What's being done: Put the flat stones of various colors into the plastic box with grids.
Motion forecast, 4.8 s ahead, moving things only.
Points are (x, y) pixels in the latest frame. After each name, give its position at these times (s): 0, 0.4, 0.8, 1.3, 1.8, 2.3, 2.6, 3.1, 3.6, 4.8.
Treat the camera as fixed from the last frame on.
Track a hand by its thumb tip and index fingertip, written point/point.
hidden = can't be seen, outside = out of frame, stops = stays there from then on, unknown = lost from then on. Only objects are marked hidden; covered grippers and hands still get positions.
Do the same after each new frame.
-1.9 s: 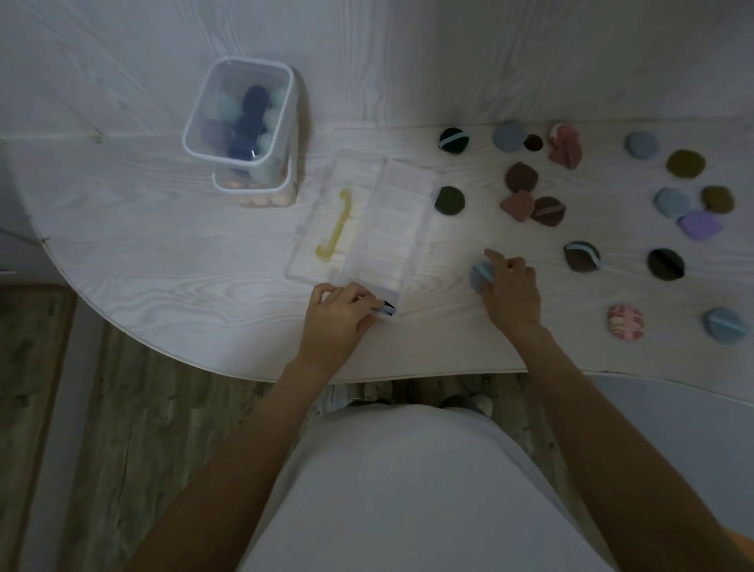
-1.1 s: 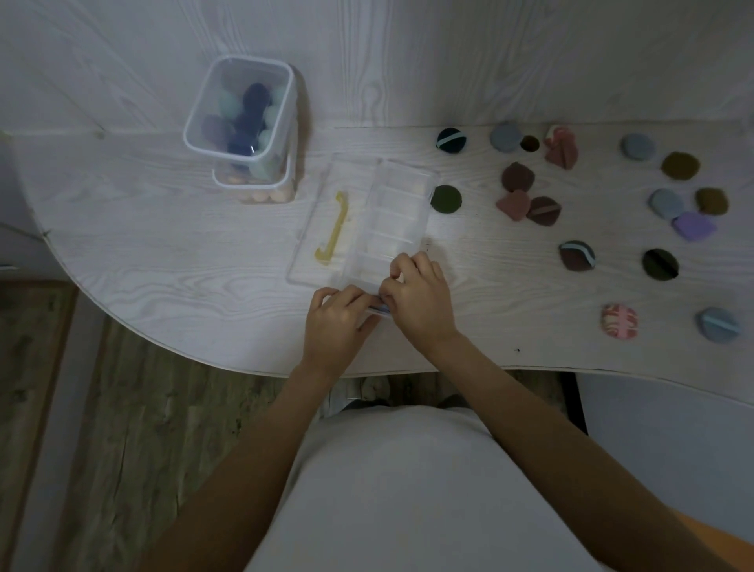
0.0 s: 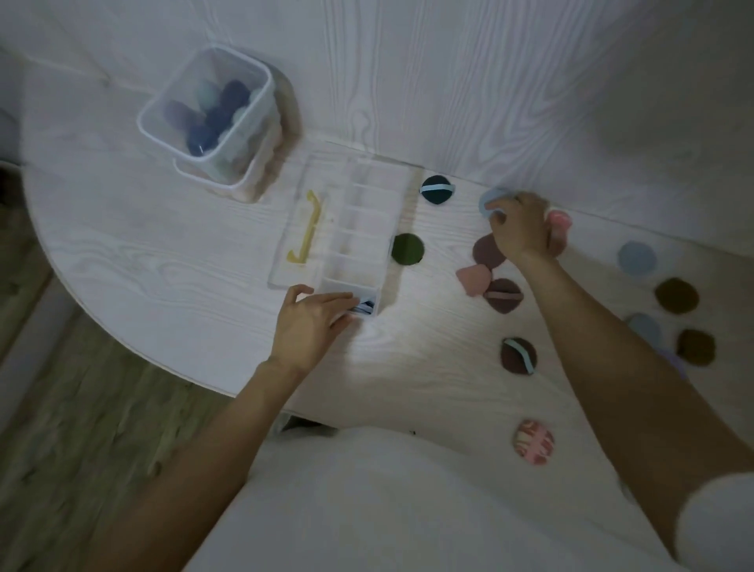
light blue round puff: (495, 200) (454, 223) (359, 313) hidden hidden hidden hidden hidden hidden hidden
brown puff with blue strap: (518, 355) (518, 355) (518, 355) (518, 355) (518, 355) (518, 355) (518, 355) (515, 354) (470, 322) hidden
brown puff with brown strap: (503, 295) (503, 295) (503, 295) (503, 295) (503, 295) (503, 295) (503, 295) (507, 303) (354, 298) (367, 308)
left hand: (350, 310)/(352, 304) (351, 319)/(354, 310) (359, 327)/(362, 321) (359, 332)/(363, 327) (354, 335)/(360, 327) (371, 334)/(382, 321) (483, 321)/(496, 307) (498, 302)/(500, 293) (356, 297)/(352, 291) (351, 307)/(355, 300)
right hand: (501, 210)/(495, 202) (458, 241)/(465, 228) (378, 312)/(373, 307) (373, 307)/(369, 320) (380, 324)/(377, 334) (440, 340)/(434, 324) (526, 379)/(539, 363) (508, 350)/(523, 350) (481, 322)/(479, 307) (434, 265)/(431, 258)

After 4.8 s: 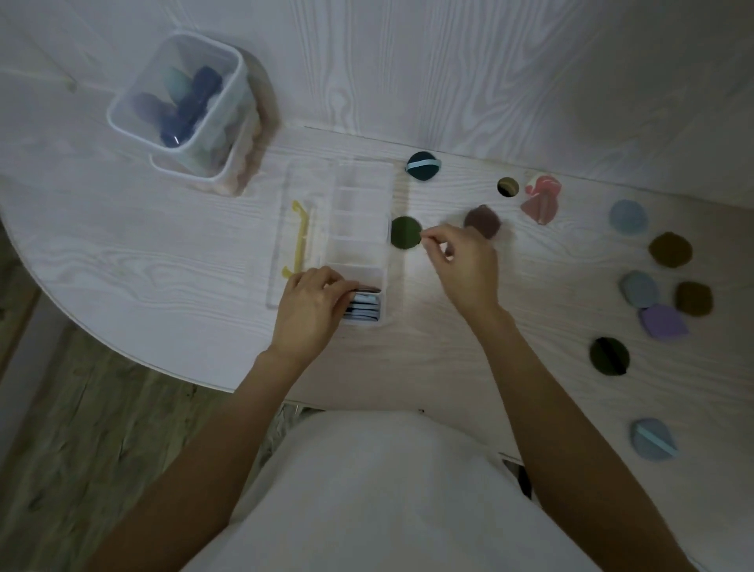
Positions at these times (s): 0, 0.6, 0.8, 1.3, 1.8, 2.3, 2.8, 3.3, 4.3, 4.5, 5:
plain brown puff: (482, 222) (426, 233) (370, 268) (368, 278) hidden hidden hidden hidden hidden hidden hidden
green round puff: (405, 232) (405, 232) (405, 232) (405, 232) (405, 232) (405, 232) (419, 228) (355, 233) (353, 268) (355, 268) (375, 268)
dark teal puff with blue strap: (423, 165) (423, 165) (423, 165) (423, 165) (423, 165) (423, 165) (422, 164) (456, 236) (358, 261) (359, 264) (378, 262)
left hand: (348, 289)/(351, 283) (353, 290)/(358, 286) (353, 293)/(356, 289) (356, 289)/(356, 288) (348, 284)/(355, 266) (400, 227)/(409, 206) (417, 221)/(418, 212) (350, 234)/(353, 223) (340, 270)/(344, 264) (345, 267)/(352, 259) (413, 272)/(430, 259)
right hand: (427, 239)/(424, 232) (437, 239)/(432, 227) (380, 274)/(380, 258) (378, 275)/(381, 279) (368, 269)/(369, 271) (456, 236)/(451, 222) (423, 170)/(416, 163) (455, 232)/(464, 226) (362, 260)/(358, 255) (368, 260)/(365, 259) (531, 316)/(526, 300)

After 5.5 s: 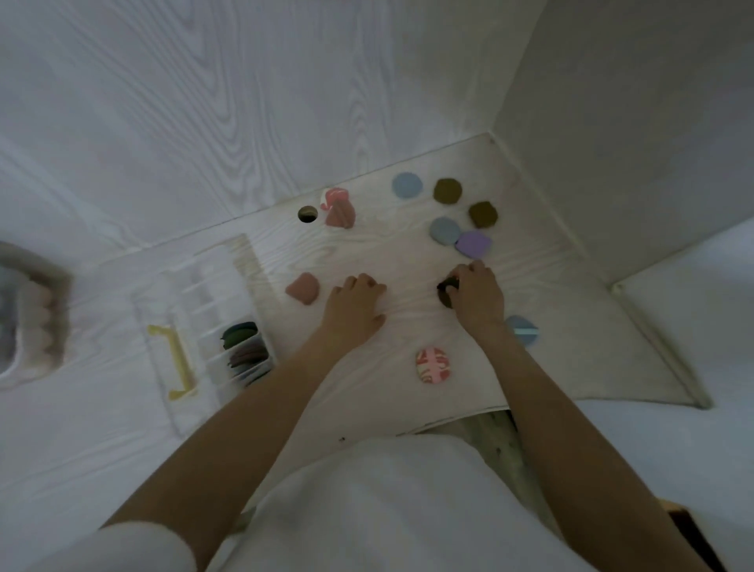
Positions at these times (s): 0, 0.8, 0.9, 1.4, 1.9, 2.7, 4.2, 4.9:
dark green puff with black strap: (449, 291) (227, 304) (232, 315) (236, 346) (238, 342) (242, 337) stops
pink and white patterned puff: (432, 364) (432, 364) (432, 364) hidden hidden (403, 289) (248, 299) (221, 318)
pink and white patterned puff: (335, 198) (335, 198) (335, 198) (335, 198) (335, 198) (335, 198) (223, 324) (224, 325)
left hand: (384, 312)/(384, 283) (232, 358)/(228, 343) (228, 357)/(228, 347) (230, 363)/(232, 356) (283, 332)/(281, 325) (323, 221)/(320, 206) (213, 326)/(217, 321) (220, 331)/(228, 326)
right hand: (451, 284)/(457, 276) (238, 303)/(235, 298) (244, 312)/(239, 308) (245, 330)/(245, 338) (331, 317)/(321, 315) (395, 290)/(401, 285) (267, 294)/(264, 288) (235, 312)/(237, 311)

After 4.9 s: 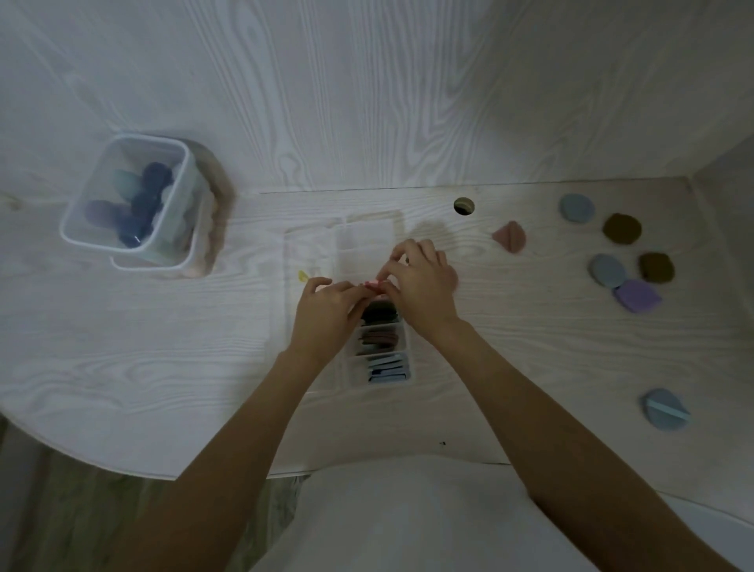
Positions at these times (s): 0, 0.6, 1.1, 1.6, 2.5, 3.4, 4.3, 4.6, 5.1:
pink and white patterned puff: (369, 291) (383, 293) (385, 294) (376, 292) (387, 293) hidden hidden hidden hidden
plain pink triangular puff: (452, 278) (441, 280) (395, 260) (374, 284) hidden hidden hidden hidden hidden
pink triangular puff with strap: (509, 237) (509, 237) (509, 237) (509, 237) (503, 239) (379, 284) (377, 296) stops
right hand: (382, 282)/(386, 282) (446, 282)/(448, 254) (404, 262)/(404, 256) (389, 288)/(389, 283) (498, 242)/(497, 225) (376, 282)/(386, 279) (377, 292)/(383, 298) (382, 293)/(387, 295) (381, 293)/(385, 302)

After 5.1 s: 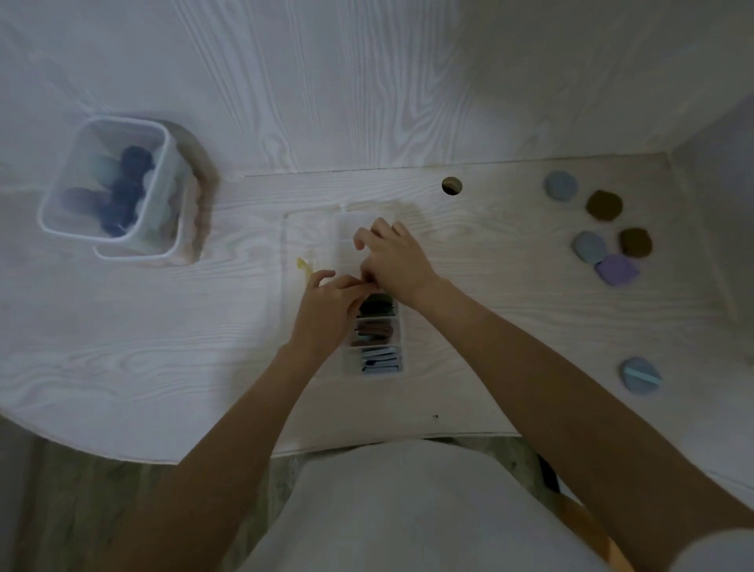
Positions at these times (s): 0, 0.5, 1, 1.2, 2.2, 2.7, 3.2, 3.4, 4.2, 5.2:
blue round puff with strap: (640, 375) (640, 375) (642, 374) (651, 339) (475, 282) (416, 236) (393, 263) hidden hidden hidden
gray-blue round puff: (588, 246) (588, 246) (588, 246) (593, 252) (372, 247) (378, 270) hidden hidden hidden hidden
light blue round puff: (560, 185) (560, 185) (560, 185) (560, 185) (560, 185) (560, 185) (560, 185) (560, 185) hidden (446, 249)
clear compartment box with yellow handle: (341, 292) (341, 292) (341, 292) (341, 292) (341, 292) (341, 292) (351, 299) (377, 293) (398, 286) (398, 286)
left hand: (361, 288)/(372, 285) (435, 286)/(432, 288) (581, 265)/(587, 244) (590, 253)/(607, 235) (367, 251)/(369, 242) (376, 266)/(377, 266) (383, 265)/(383, 272) (417, 267)/(415, 270) (440, 267)/(438, 271) (442, 270)/(438, 270)
right hand: (374, 274)/(378, 283) (482, 284)/(471, 273) (620, 385)/(638, 361) (644, 349)/(648, 333) (474, 272)/(473, 262) (422, 235)/(425, 227) (397, 265)/(398, 262) (428, 264)/(430, 262) (539, 211)/(538, 198) (457, 244)/(459, 249)

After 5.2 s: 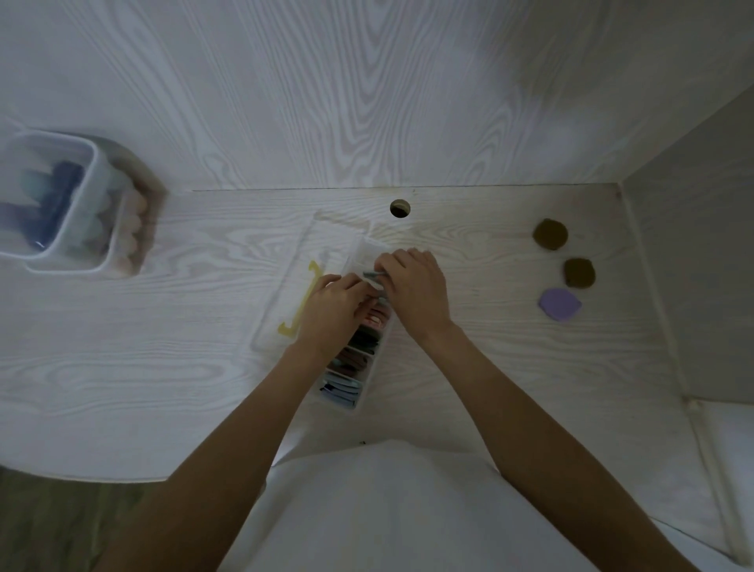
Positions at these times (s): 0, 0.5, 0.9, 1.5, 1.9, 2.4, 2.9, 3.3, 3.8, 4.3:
olive puff: (550, 233) (550, 233) (550, 233) (550, 233) (550, 233) (548, 244) (407, 262) (390, 280) hidden hidden
olive puff: (578, 272) (578, 272) (578, 272) (578, 272) (578, 272) (570, 291) (490, 308) (445, 283) (392, 279) (407, 297)
clear compartment box with yellow handle: (333, 310) (333, 310) (333, 310) (333, 310) (333, 310) (333, 310) (333, 310) (333, 310) (337, 328) (346, 328)
left hand: (371, 297)/(370, 296) (372, 299)/(371, 296) (373, 302)/(375, 288) (428, 287)/(435, 268) (524, 268)/(530, 247) (548, 246)/(550, 226) (397, 258)/(409, 248) (379, 280)/(388, 270) (385, 299)/(385, 299) (396, 297)/(401, 291)
right hand: (385, 273)/(387, 277) (385, 289)/(386, 287) (401, 293)/(394, 287) (466, 300)/(456, 291) (583, 289)/(594, 266) (570, 296)/(583, 274) (501, 311)/(497, 296) (457, 291)/(455, 277) (401, 285)/(407, 281) (424, 289)/(424, 287)

